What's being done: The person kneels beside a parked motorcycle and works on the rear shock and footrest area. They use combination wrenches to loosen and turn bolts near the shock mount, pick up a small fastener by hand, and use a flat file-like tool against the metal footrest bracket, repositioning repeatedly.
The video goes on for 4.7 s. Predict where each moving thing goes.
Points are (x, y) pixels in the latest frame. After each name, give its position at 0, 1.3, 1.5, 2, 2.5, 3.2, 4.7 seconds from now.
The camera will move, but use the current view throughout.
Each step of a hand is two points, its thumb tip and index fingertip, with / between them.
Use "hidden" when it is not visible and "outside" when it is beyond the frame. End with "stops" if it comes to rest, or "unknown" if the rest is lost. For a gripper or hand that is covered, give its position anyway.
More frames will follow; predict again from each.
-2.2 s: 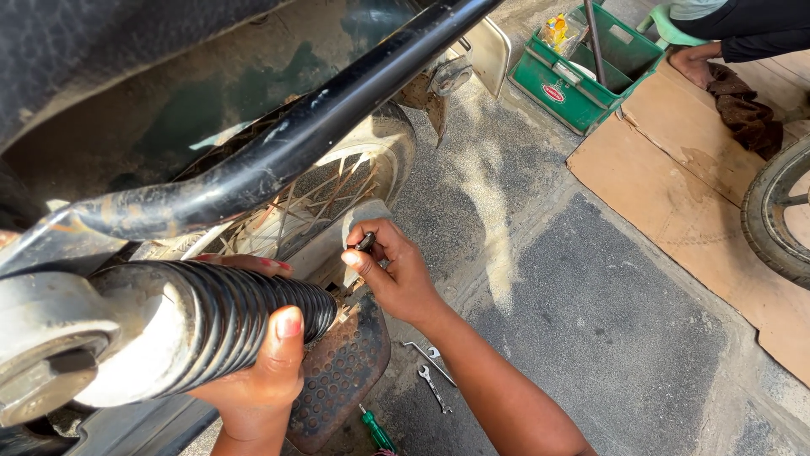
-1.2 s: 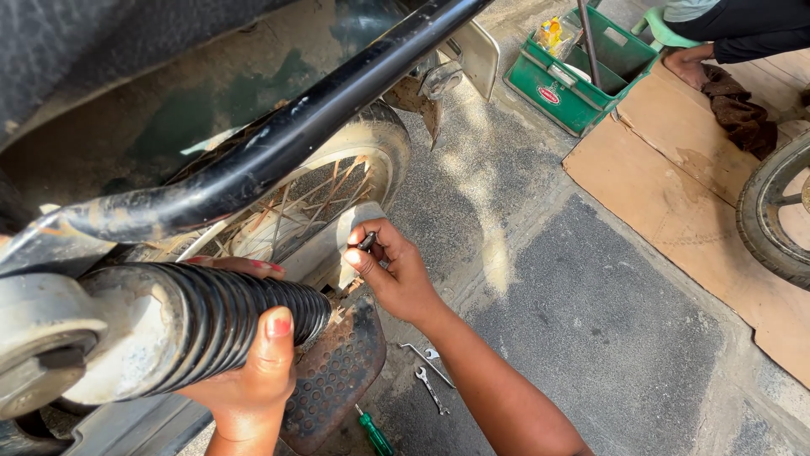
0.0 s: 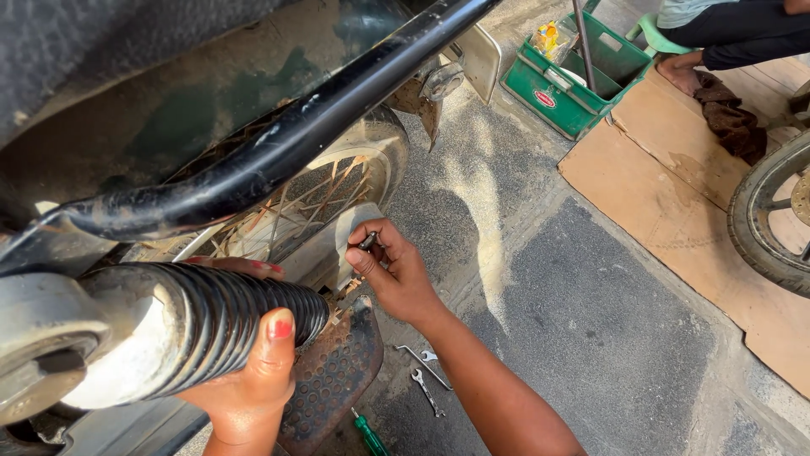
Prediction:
dark metal wrench: (366, 247) (392, 237) (383, 236) (362, 253) (378, 241) (344, 316) (391, 238)
left hand: (287, 307)/(205, 266) (300, 299)/(251, 268) (297, 301)/(248, 269) (293, 301)/(215, 260) stops
right hand: (349, 254)/(354, 243) (416, 201)/(410, 204) (398, 201)/(395, 201) (355, 253)/(361, 242) (391, 214)/(390, 210) (355, 336)/(348, 332) (416, 197)/(411, 201)

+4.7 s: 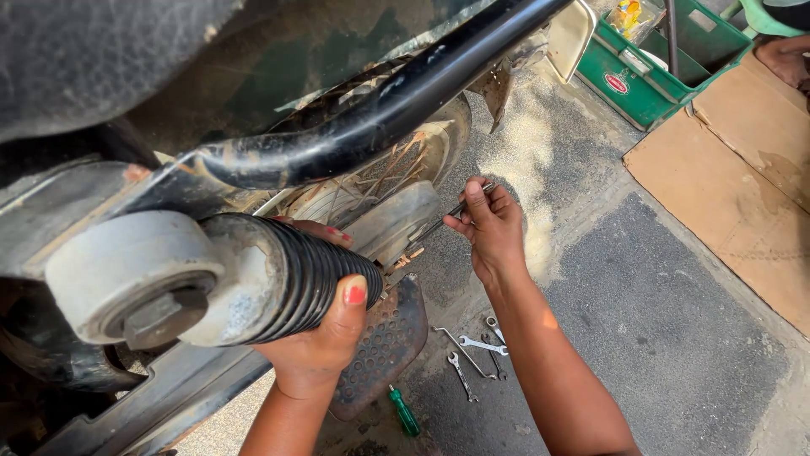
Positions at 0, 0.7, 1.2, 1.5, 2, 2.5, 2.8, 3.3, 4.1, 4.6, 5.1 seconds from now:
dark metal wrench: (440, 223) (436, 223) (399, 226) (400, 247) (444, 232) (443, 234) (437, 228) (399, 228) (438, 228) (436, 226) (423, 226)
left hand: (361, 276)/(285, 227) (359, 276)/(281, 224) (366, 274)/(296, 232) (369, 273)/(308, 237) (371, 272)/(318, 235) (371, 270)/(324, 240) (361, 272)/(304, 236) (355, 275)/(302, 236) (357, 278)/(290, 228) (363, 279)/(303, 235) (354, 283)/(282, 233)
right hand: (471, 183)/(464, 187) (464, 182)/(457, 188) (385, 226)/(392, 213) (393, 254)/(396, 234) (493, 197)/(481, 198) (491, 197)/(478, 200) (484, 192)/(471, 195) (398, 223)/(400, 207) (487, 193)/(474, 195) (484, 190)/(470, 192) (443, 201)/(438, 191)

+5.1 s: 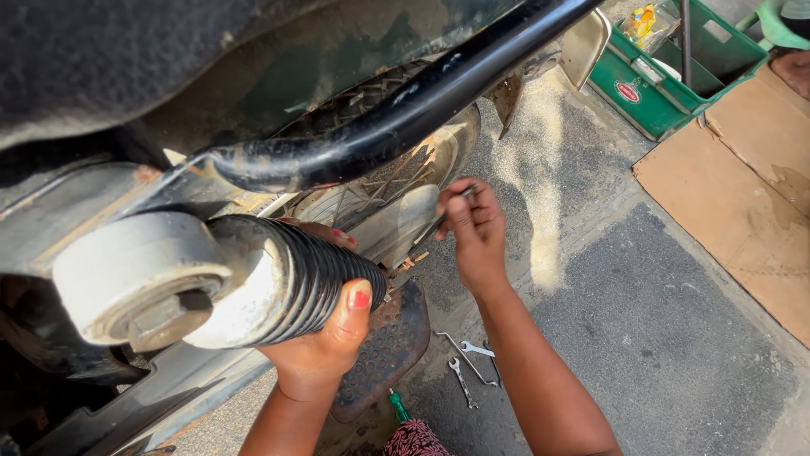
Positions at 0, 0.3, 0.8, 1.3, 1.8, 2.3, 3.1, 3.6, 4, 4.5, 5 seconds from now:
dark metal wrench: (432, 228) (451, 227) (444, 233) (445, 231) (448, 224) (446, 223) (447, 232) (445, 232) (420, 237) (453, 233) (447, 231)
left hand: (363, 283)/(292, 230) (361, 283)/(296, 232) (367, 280)/(294, 222) (374, 277)/(313, 228) (365, 276)/(299, 222) (360, 275)/(297, 232) (372, 275)/(305, 225) (368, 279)/(294, 221) (365, 279)/(290, 221) (369, 280)/(305, 234) (373, 283)/(305, 229)
right hand: (453, 203)/(449, 193) (480, 203)/(473, 196) (497, 202)/(485, 206) (493, 202)/(479, 203) (495, 189)/(482, 185) (481, 191)/(474, 187) (496, 203)/(483, 206) (496, 201)/(482, 202) (430, 211)/(431, 203) (515, 194)/(500, 194) (499, 200)/(485, 202)

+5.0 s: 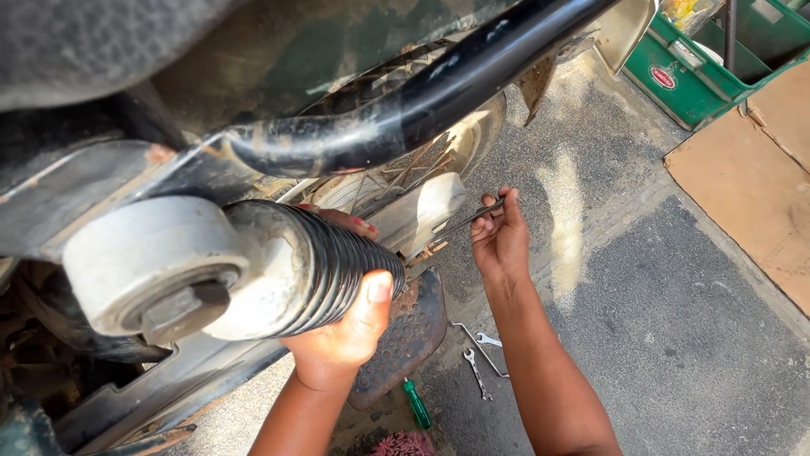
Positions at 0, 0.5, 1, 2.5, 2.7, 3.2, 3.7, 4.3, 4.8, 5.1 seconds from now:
left hand: (389, 277)/(318, 219) (385, 279)/(315, 217) (385, 273)/(332, 226) (373, 280)/(302, 218) (372, 280)/(302, 217) (380, 286)/(303, 216) stops
right hand: (516, 192)/(501, 194) (485, 182)/(478, 178) (524, 178)/(511, 173) (515, 190)/(501, 192) (512, 191)/(497, 193) (497, 181)/(487, 179) (520, 181)/(507, 180) (502, 175)/(490, 174) (495, 186)/(488, 181) (520, 182)/(504, 181)

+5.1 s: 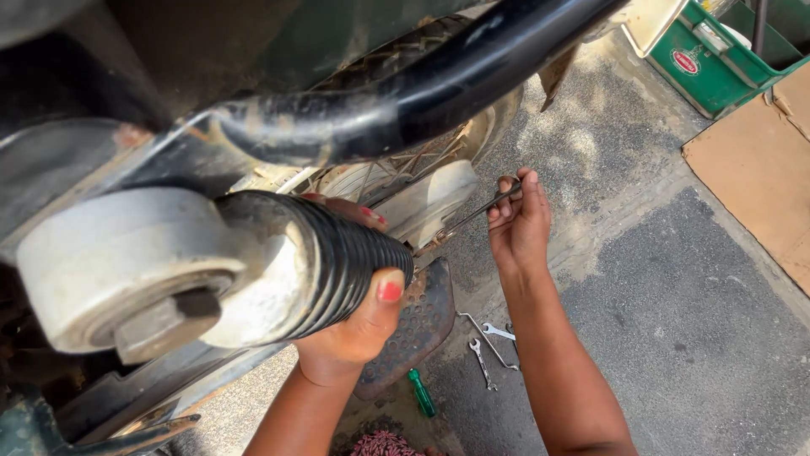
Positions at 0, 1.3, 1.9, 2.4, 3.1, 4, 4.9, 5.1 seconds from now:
dark metal wrench: (473, 214) (483, 211) (480, 206) (482, 214) (474, 214) (474, 212) (450, 217) (465, 212)
left hand: (401, 272)/(327, 203) (401, 270)/(348, 216) (411, 269)/(343, 206) (407, 275)/(339, 208) (401, 274)/(328, 200) (406, 277)/(336, 205) (389, 269)/(319, 205) (388, 265)/(324, 205)
right hand: (537, 174)/(520, 173) (543, 174)/(530, 172) (519, 173)/(511, 168) (527, 181)/(518, 175) (534, 179)/(519, 178) (534, 174)/(517, 174) (458, 203)/(460, 190) (489, 195)/(487, 186)

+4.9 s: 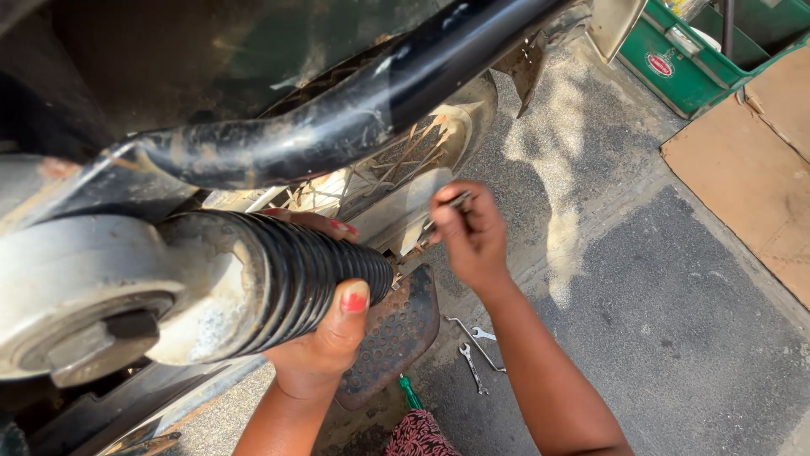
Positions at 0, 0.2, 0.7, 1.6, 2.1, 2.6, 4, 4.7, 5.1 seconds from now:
dark metal wrench: (434, 224) (449, 219) (457, 222) (404, 232) (458, 215) (431, 225) (412, 280) (490, 257) (481, 221)
left hand: (364, 283)/(292, 220) (365, 279)/(298, 220) (366, 285)/(296, 215) (375, 283)/(321, 223) (375, 283)/(326, 231) (368, 282)/(298, 220) (368, 277)/(285, 214) (367, 284)/(288, 218) (368, 287)/(295, 219)
right hand: (441, 210)/(443, 197) (472, 201)/(469, 192) (515, 188)/(502, 190) (394, 238)/(400, 211) (490, 181)/(493, 160) (435, 209)/(445, 168) (395, 337)/(385, 326) (522, 257)/(523, 247) (530, 202)/(527, 198)

